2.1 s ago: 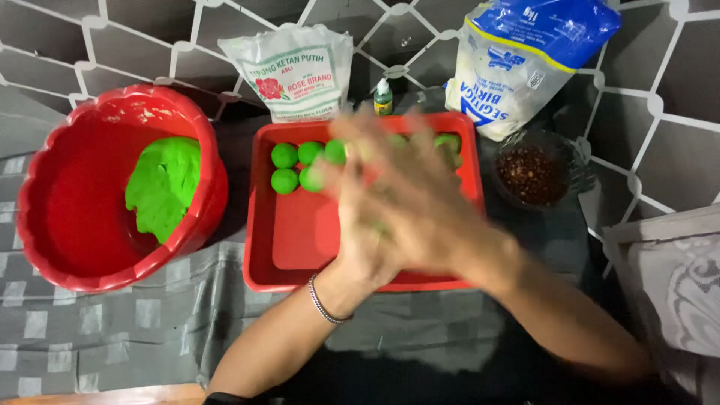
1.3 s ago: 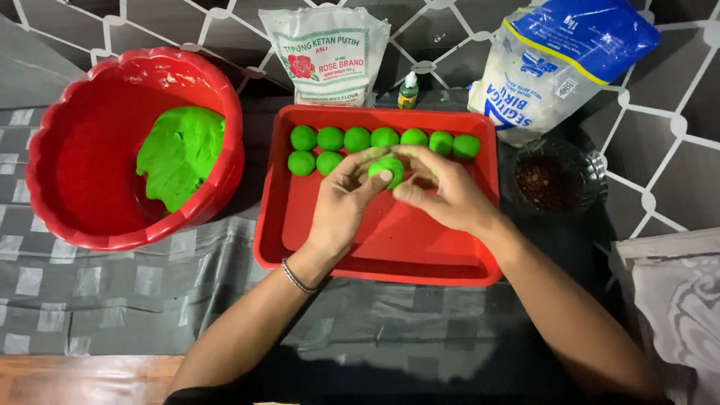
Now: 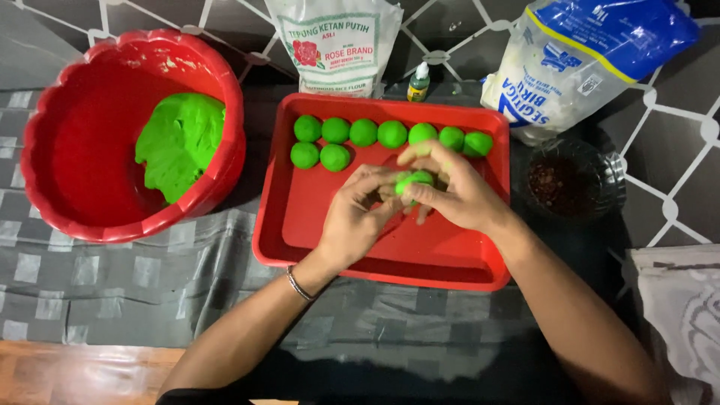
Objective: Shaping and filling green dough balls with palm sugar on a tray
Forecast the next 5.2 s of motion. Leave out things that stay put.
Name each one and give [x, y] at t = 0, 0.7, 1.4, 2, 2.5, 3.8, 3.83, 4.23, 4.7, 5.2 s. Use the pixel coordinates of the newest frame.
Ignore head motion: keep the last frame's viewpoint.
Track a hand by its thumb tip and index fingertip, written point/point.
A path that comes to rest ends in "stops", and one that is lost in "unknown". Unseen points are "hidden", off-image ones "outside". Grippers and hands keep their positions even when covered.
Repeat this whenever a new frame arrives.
piece of green dough: [414, 183] [424, 182] [426, 181] [427, 188] [429, 173] [440, 189] [441, 189] [441, 184] [428, 181] [416, 179]
left hand: [407, 197]/[406, 177] [400, 188]/[402, 180] [408, 211]/[396, 160] [399, 205]/[402, 201] [304, 152]/[307, 136] [148, 108]/[149, 130] [144, 110]/[148, 124] [312, 132]/[302, 144] [430, 199]/[421, 169] [421, 210]/[409, 149]
right hand: [408, 186]/[402, 157] [403, 194]/[401, 174] [404, 190]/[404, 175] [405, 201]/[401, 196] [411, 179]/[404, 168] [429, 170]/[426, 186] [429, 169]/[428, 185] [441, 156]/[409, 157] [442, 151]/[415, 132] [414, 179]/[413, 135]

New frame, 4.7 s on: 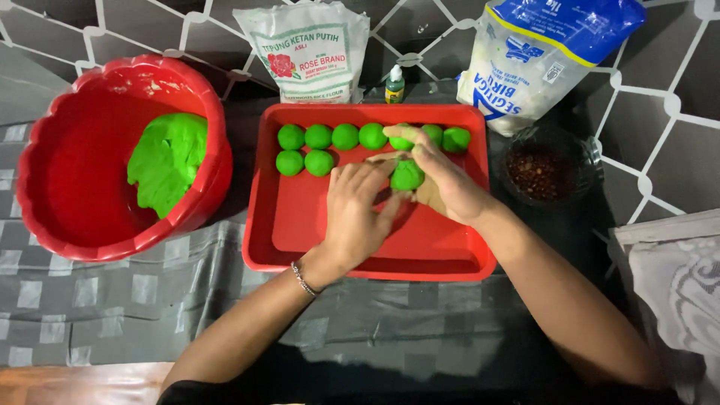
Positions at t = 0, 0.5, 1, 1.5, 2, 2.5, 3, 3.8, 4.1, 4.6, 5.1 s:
piece of green dough: [406, 175] [394, 175] [382, 177] [382, 178] [389, 181] [388, 180] [387, 183] [393, 188] [390, 190] [380, 184] [382, 187]
left hand: [409, 193]/[397, 165] [400, 203]/[384, 146] [386, 181]/[377, 150] [377, 173]/[381, 171] [367, 168]/[362, 149] [390, 184]/[386, 167] [389, 189]/[385, 173] [389, 186]/[391, 176] [394, 185]/[389, 177] [369, 170]/[375, 155] [377, 184]/[372, 171]
right hand: [416, 145]/[390, 130] [392, 174]/[388, 133] [391, 174]/[381, 149] [391, 178]/[386, 167] [392, 180]/[392, 183] [390, 171]/[392, 188] [387, 174]/[398, 209] [394, 167]/[407, 221] [390, 174]/[405, 222] [385, 183]/[395, 220] [391, 178]/[397, 213]

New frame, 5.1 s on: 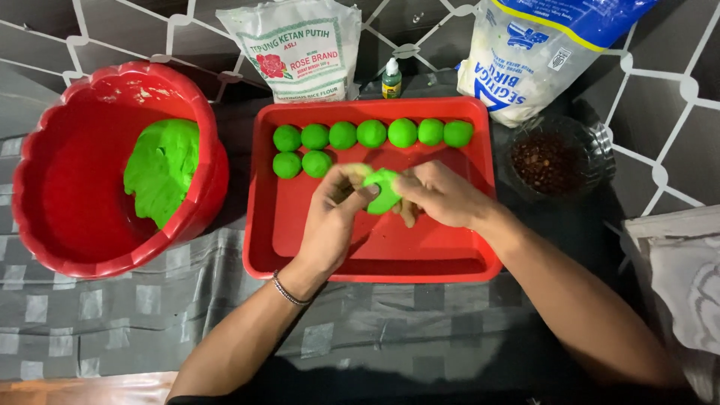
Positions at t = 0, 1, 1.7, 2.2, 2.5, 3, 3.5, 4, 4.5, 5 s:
piece of green dough: [381, 191] [388, 187] [387, 198] [392, 192] [386, 194] [387, 189] [388, 190] [391, 208] [394, 191] [383, 203]
left hand: [376, 189]/[371, 175] [387, 190]/[378, 168] [394, 182]/[398, 186] [384, 189]/[386, 189] [384, 196]/[379, 189] [384, 191]/[368, 161] [366, 175]/[379, 183] [387, 190]/[389, 195] [382, 184]/[386, 182] [380, 180]/[385, 186]
right hand: [390, 183]/[399, 217] [418, 163]/[401, 215] [379, 203]/[388, 212] [391, 176]/[398, 207] [385, 176]/[389, 195] [387, 180]/[380, 161] [385, 183]/[396, 210] [400, 181]/[396, 222] [395, 168]/[404, 203] [380, 186]/[398, 216]

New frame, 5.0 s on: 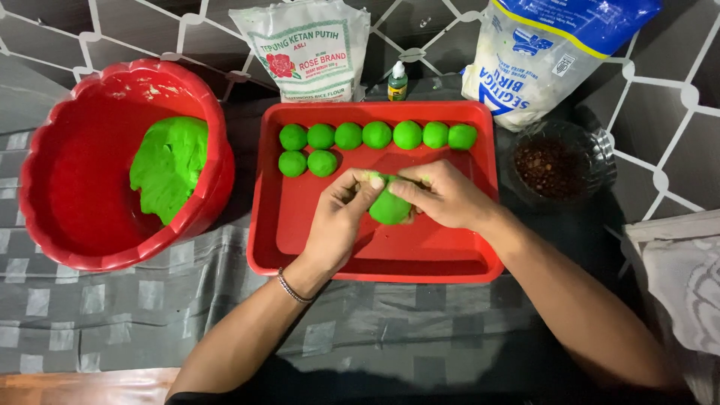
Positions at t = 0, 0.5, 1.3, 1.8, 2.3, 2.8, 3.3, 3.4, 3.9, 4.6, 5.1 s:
piece of green dough: [389, 201] [390, 192] [399, 194] [391, 198] [393, 194] [393, 197] [393, 192] [395, 187] [390, 191] [394, 200] [386, 194]
left hand: [387, 179]/[391, 185] [385, 181]/[391, 179] [392, 192]/[392, 191] [389, 180]/[391, 180] [391, 178]/[392, 166] [382, 178]/[384, 182] [377, 171]/[377, 162] [389, 181]/[390, 179] [379, 173]/[380, 162] [385, 182]/[385, 180] [379, 174]/[382, 179]
right hand: [386, 184]/[402, 215] [395, 180]/[395, 199] [406, 162]/[409, 184] [394, 174]/[398, 192] [391, 179]/[396, 189] [397, 181]/[390, 193] [389, 174]/[389, 182] [403, 169]/[400, 179] [393, 180]/[399, 193] [401, 171]/[394, 198] [386, 187]/[394, 208]

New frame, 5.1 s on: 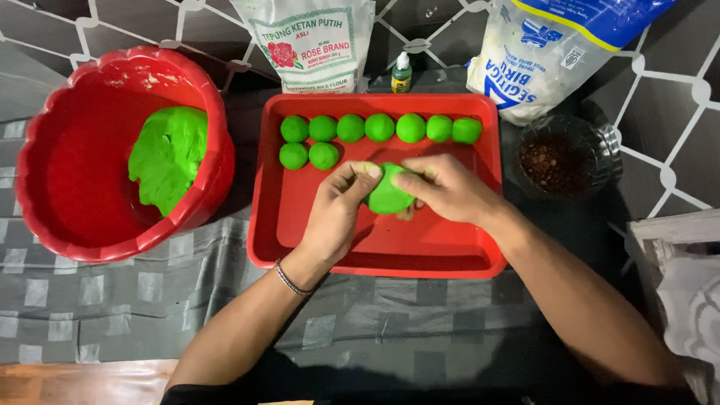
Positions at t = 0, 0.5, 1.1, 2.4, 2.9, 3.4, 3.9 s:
piece of green dough: [390, 189] [396, 187] [398, 191] [398, 191] [408, 186] [403, 186] [400, 189]
left hand: [383, 169]/[386, 173] [381, 170]/[387, 183] [389, 170]/[394, 177] [389, 176]/[391, 179] [395, 185]/[395, 182] [396, 181]/[393, 178] [389, 172]/[393, 171]
right hand: [390, 181]/[398, 203] [390, 175]/[393, 199] [398, 171]/[383, 185] [401, 167]/[400, 184] [412, 158]/[393, 157] [399, 163]/[400, 171] [397, 170]/[404, 187]

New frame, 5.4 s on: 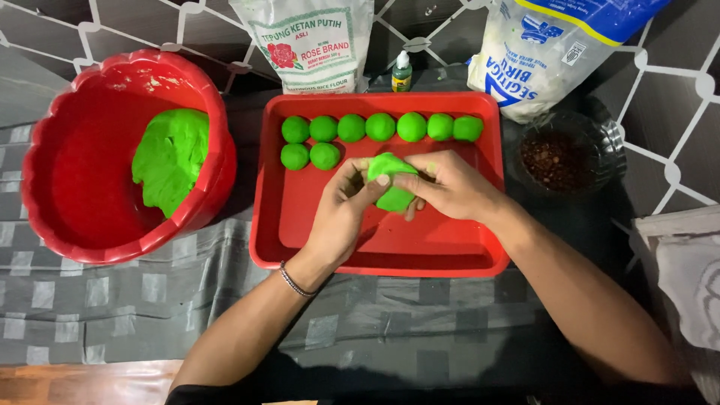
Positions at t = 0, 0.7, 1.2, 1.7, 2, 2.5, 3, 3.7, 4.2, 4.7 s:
left hand: [392, 177]/[389, 169] [391, 173]/[394, 169] [381, 167]/[392, 175] [384, 172]/[385, 161] [388, 174]/[389, 171] [387, 168]/[386, 157] [393, 178]/[391, 181] [391, 177]/[390, 174] [379, 168]/[383, 176] [373, 166]/[382, 172]
right hand: [391, 178]/[394, 196] [403, 162]/[386, 168] [396, 168]/[389, 202] [400, 169]/[407, 190] [400, 163]/[410, 192] [395, 169]/[392, 174] [397, 168]/[391, 170] [395, 173]/[391, 171] [395, 172]/[392, 179] [396, 162]/[405, 186]

